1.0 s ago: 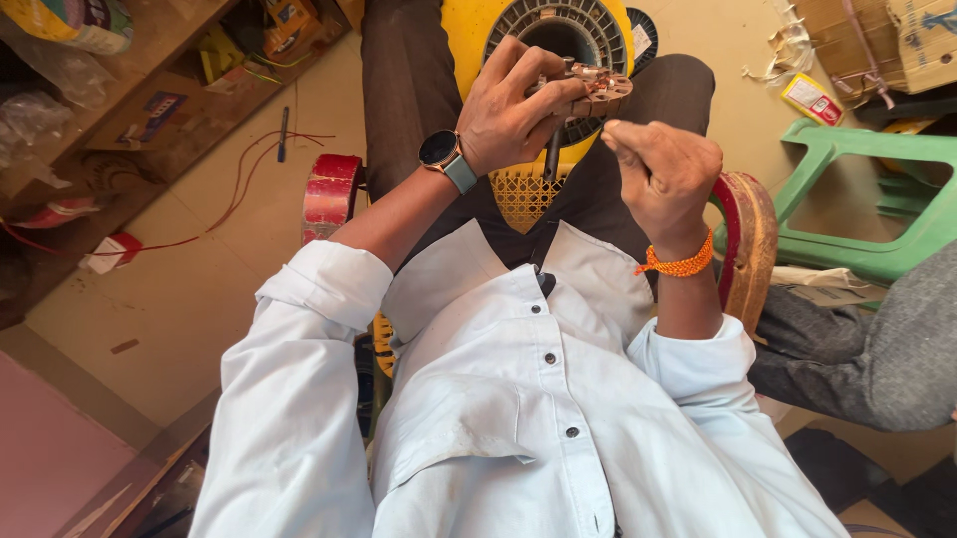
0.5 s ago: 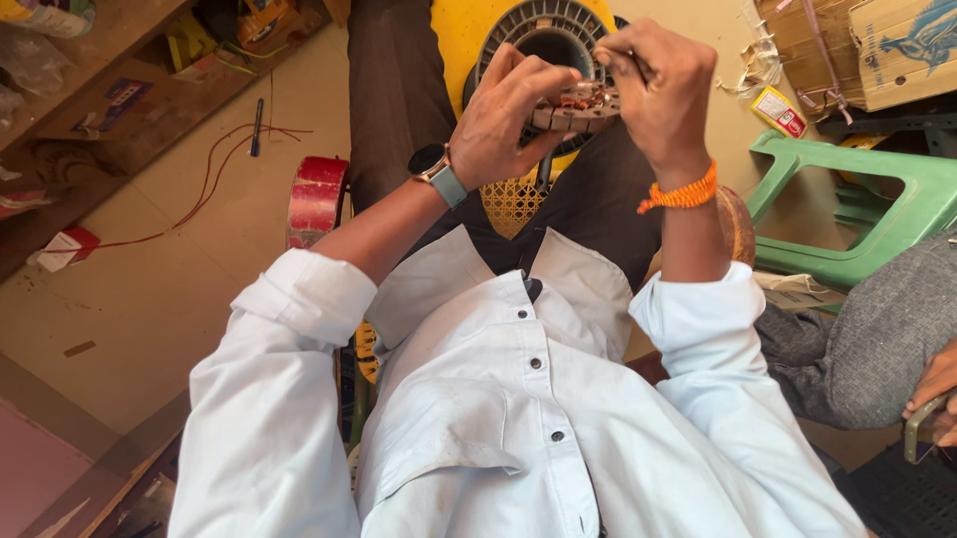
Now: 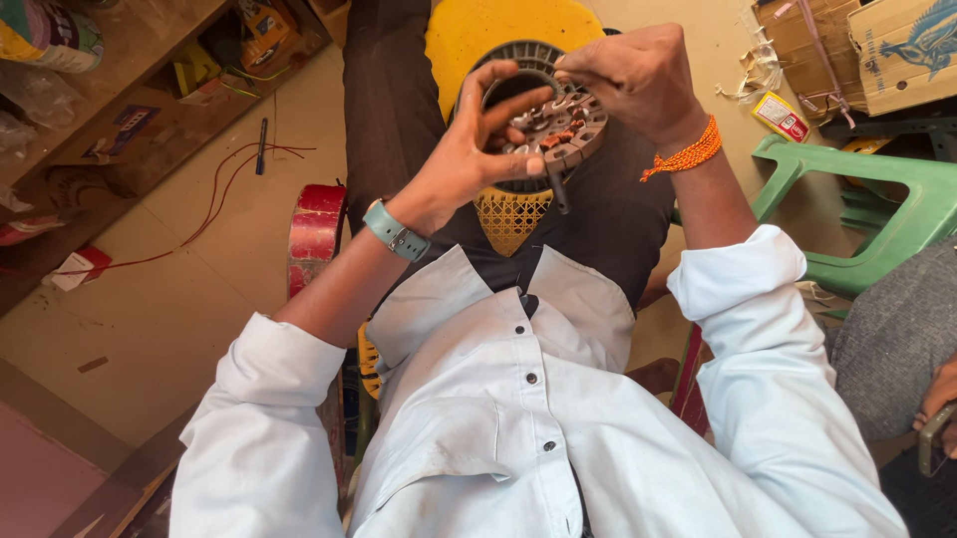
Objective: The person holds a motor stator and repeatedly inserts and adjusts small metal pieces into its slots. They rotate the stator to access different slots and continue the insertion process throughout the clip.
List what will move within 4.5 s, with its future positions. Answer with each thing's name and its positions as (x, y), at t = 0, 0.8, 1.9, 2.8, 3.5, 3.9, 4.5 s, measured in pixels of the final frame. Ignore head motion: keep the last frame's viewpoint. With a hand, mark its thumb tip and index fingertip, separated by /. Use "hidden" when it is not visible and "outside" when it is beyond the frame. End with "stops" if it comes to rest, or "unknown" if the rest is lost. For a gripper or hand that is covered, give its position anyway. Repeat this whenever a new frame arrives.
left hand: (542, 171)/(514, 59) (540, 153)/(545, 94) (525, 165)/(546, 129) (539, 139)/(513, 81) (565, 195)/(551, 137) (546, 175)/(547, 142) (531, 166)/(536, 138)
right hand: (563, 76)/(565, 69) (554, 196)/(562, 196) (592, 129)/(597, 126) (565, 152)/(576, 148) (553, 202)/(558, 210) (559, 202)/(562, 206) (585, 191)/(584, 197)

